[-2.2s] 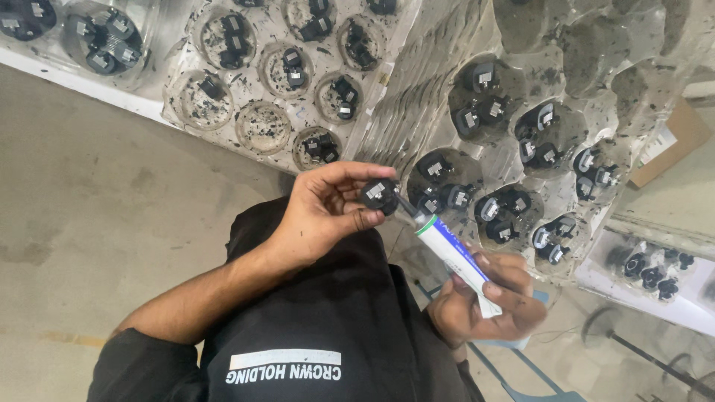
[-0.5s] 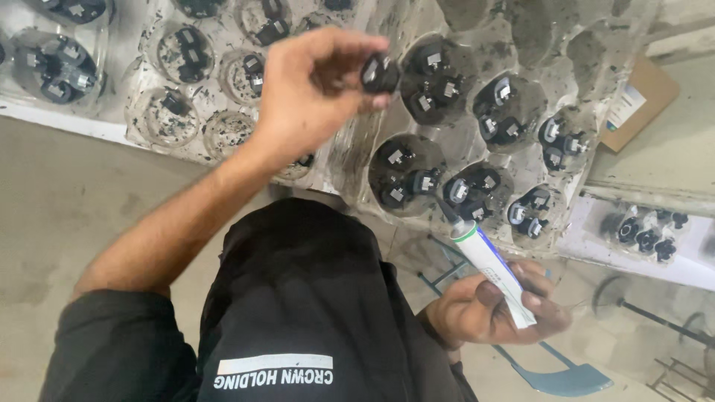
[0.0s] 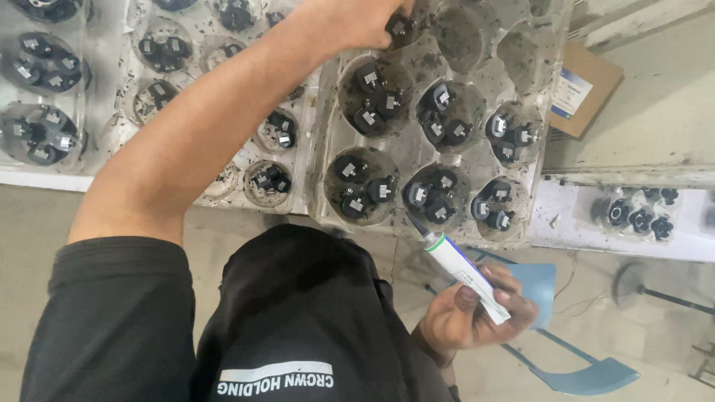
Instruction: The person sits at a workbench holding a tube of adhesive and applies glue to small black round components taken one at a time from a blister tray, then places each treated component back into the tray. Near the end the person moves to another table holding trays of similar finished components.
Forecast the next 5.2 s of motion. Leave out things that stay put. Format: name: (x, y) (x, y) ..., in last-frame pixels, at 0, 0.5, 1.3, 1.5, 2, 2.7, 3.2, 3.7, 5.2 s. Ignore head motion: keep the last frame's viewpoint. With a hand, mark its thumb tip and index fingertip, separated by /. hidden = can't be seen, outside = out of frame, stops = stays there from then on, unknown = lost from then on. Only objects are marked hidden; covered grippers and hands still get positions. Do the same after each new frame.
white and blue adhesive tube: (461, 271) (465, 251) (431, 238) (424, 237) (434, 252) (426, 264) (427, 267) (425, 269) (427, 274)
small black round component: (399, 28) (389, 42) stops
small black round component: hidden hidden (152, 160) (157, 155) (278, 173) (335, 204) (346, 206) (344, 203) (354, 227)
left hand: (391, 40)/(406, 11) (182, 56)/(163, 36) (170, 149)/(161, 141) (172, 148)/(160, 133) (299, 192)/(288, 147) (340, 221)/(352, 180) (352, 226)/(362, 183) (353, 223)/(359, 181) (352, 239)/(370, 212)
right hand: (474, 287)/(505, 294) (476, 269)/(508, 262) (445, 256)/(466, 237) (438, 255)/(463, 237) (451, 265)/(480, 262) (436, 266)/(469, 284) (432, 274)/(468, 293) (433, 277)/(461, 293) (442, 274)/(473, 298)

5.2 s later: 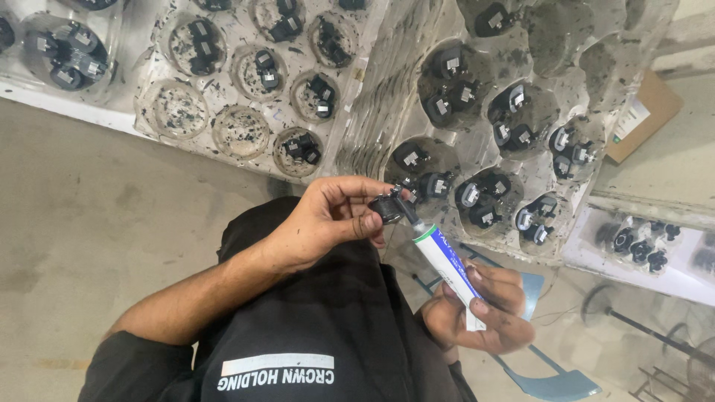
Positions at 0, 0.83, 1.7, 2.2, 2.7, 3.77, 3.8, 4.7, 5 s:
white and blue adhesive tube: (446, 267) (506, 279) (490, 252) (496, 241) (471, 239) (487, 239) (486, 238) (453, 247) (455, 250)
small black round component: (387, 208) hidden hidden hidden (480, 1) stops
small black round component: (201, 66) (201, 66) (201, 66) (201, 66) (201, 66) (302, 86) (310, 94) (378, 158) (382, 162)
right hand: (461, 270)/(489, 299) (517, 297)/(547, 319) (499, 266)/(531, 278) (503, 249)/(534, 263) (484, 252)/(518, 263) (500, 260)/(529, 251) (498, 261)/(528, 251) (477, 246)/(500, 274) (482, 247)/(506, 281)

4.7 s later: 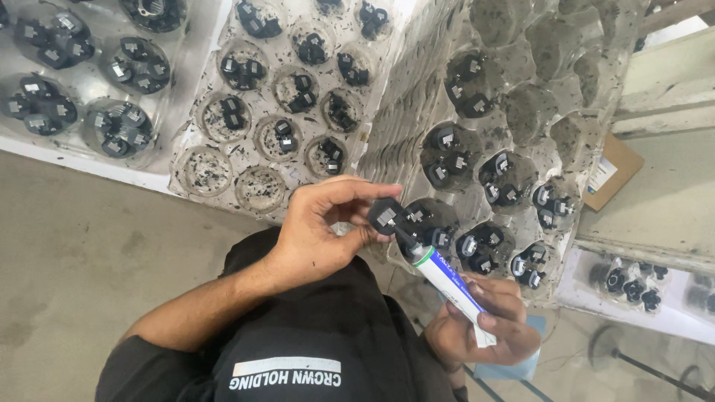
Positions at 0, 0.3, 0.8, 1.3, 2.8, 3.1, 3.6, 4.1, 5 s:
white and blue adhesive tube: (449, 286) (451, 288) (449, 290) (451, 289) (499, 306) (492, 312) (480, 309) (485, 313) (466, 305)
small black round component: (387, 216) (389, 217) (388, 213) (383, 211) (406, 131) hidden hidden hidden hidden
left hand: (370, 227)/(396, 192) (371, 231)/(399, 198) (375, 231)/(398, 197) (380, 239)/(396, 198) (391, 154)/(395, 115) unknown
right hand: (471, 284)/(493, 310) (475, 285)/(499, 317) (464, 287)/(496, 319) (471, 289)/(500, 317) (507, 322)/(538, 346) (502, 327)/(533, 350) (490, 325)/(519, 342) (497, 325)/(527, 342) (480, 318)/(510, 330)

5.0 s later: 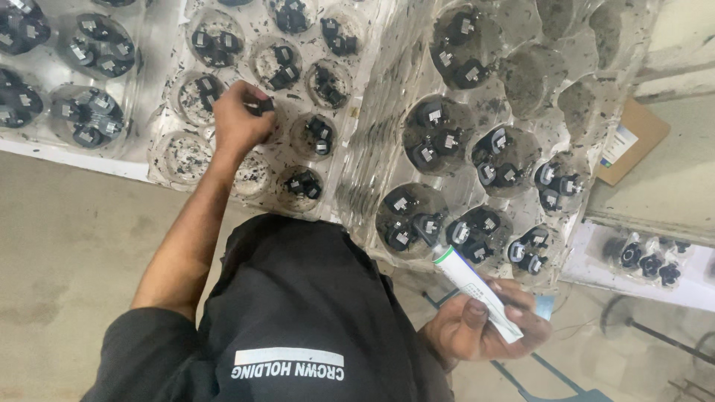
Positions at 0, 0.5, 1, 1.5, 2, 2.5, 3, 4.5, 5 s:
white and blue adhesive tube: (471, 286) (473, 269) (452, 274) (441, 276) (442, 278) (465, 279) (454, 276) (500, 302) (498, 292)
small black round component: (259, 105) (340, 194) (363, 204) (368, 207) (368, 205) (381, 215) (383, 224) hidden hidden
left hand: (273, 110)/(264, 98) (359, 205)/(355, 165) (371, 212)/(381, 175) (369, 217)/(389, 180) (376, 222)/(390, 181) (386, 231)/(398, 191) (383, 237)/(399, 206) unknown
right hand: (486, 300)/(518, 311) (477, 287)/(511, 291) (467, 276)/(496, 301) (451, 275)/(483, 305) (454, 279)/(481, 306) (473, 286)/(505, 311) (468, 276)/(496, 307) (512, 316)/(544, 338) (508, 306)/(535, 324)

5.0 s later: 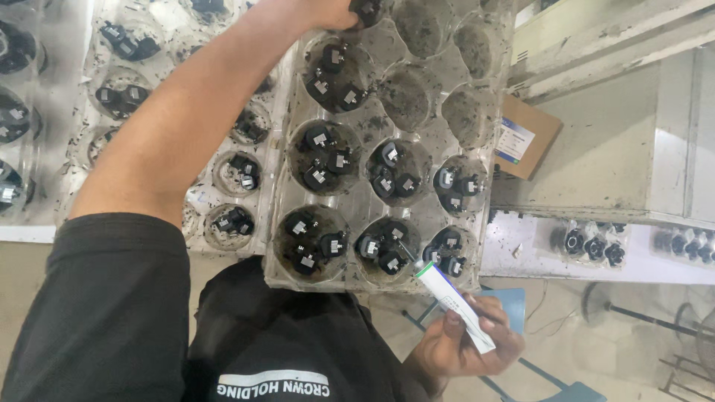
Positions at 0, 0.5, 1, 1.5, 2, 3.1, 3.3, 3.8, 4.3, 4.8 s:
white and blue adhesive tube: (449, 298) (448, 300) (408, 287) (396, 276) (395, 287) (395, 290) (394, 289) (390, 280) (395, 286) (397, 284)
small black round component: (176, 181) (176, 181) (192, 176) (264, 203) (295, 226) (299, 236) (296, 235) (289, 232) (301, 252) (295, 249)
right hand: (459, 310)/(488, 324) (460, 310)/(491, 321) (421, 293)/(458, 296) (403, 284)/(440, 284) (415, 286)/(443, 302) (404, 286)/(439, 307) (403, 287)/(436, 307) (401, 279)/(434, 299) (409, 283)/(436, 310) (406, 281)/(437, 304)

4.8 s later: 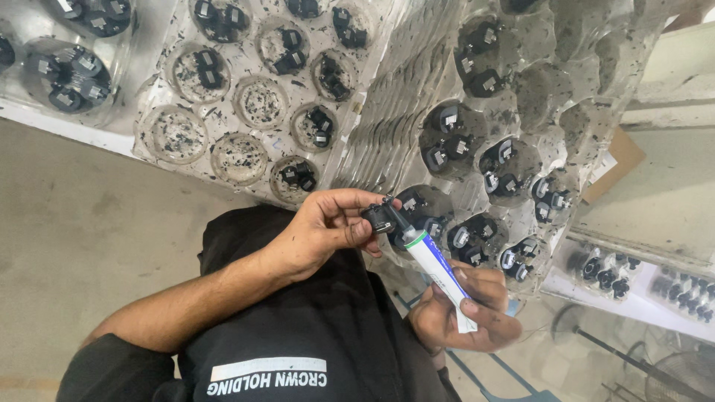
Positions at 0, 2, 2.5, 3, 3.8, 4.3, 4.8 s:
white and blue adhesive tube: (438, 271) (472, 264) (463, 275) (458, 272) (451, 268) (433, 266) (437, 269)
small black round component: (380, 217) hidden outside stops
small black round component: (285, 65) (285, 65) (285, 65) (270, 55) (358, 185) (366, 195) (370, 199)
left hand: (368, 226)/(392, 206) (244, 1)/outside (266, 69)/(250, 50) (271, 72)/(261, 51) (354, 193)/(368, 158) (352, 209)/(380, 172) (362, 217)/(385, 177)
right hand: (448, 270)/(476, 300) (478, 272)/(513, 285) (470, 282)/(507, 296) (471, 283)/(503, 294) (465, 270)/(498, 289) (440, 269)/(475, 287) (446, 267)/(477, 291)

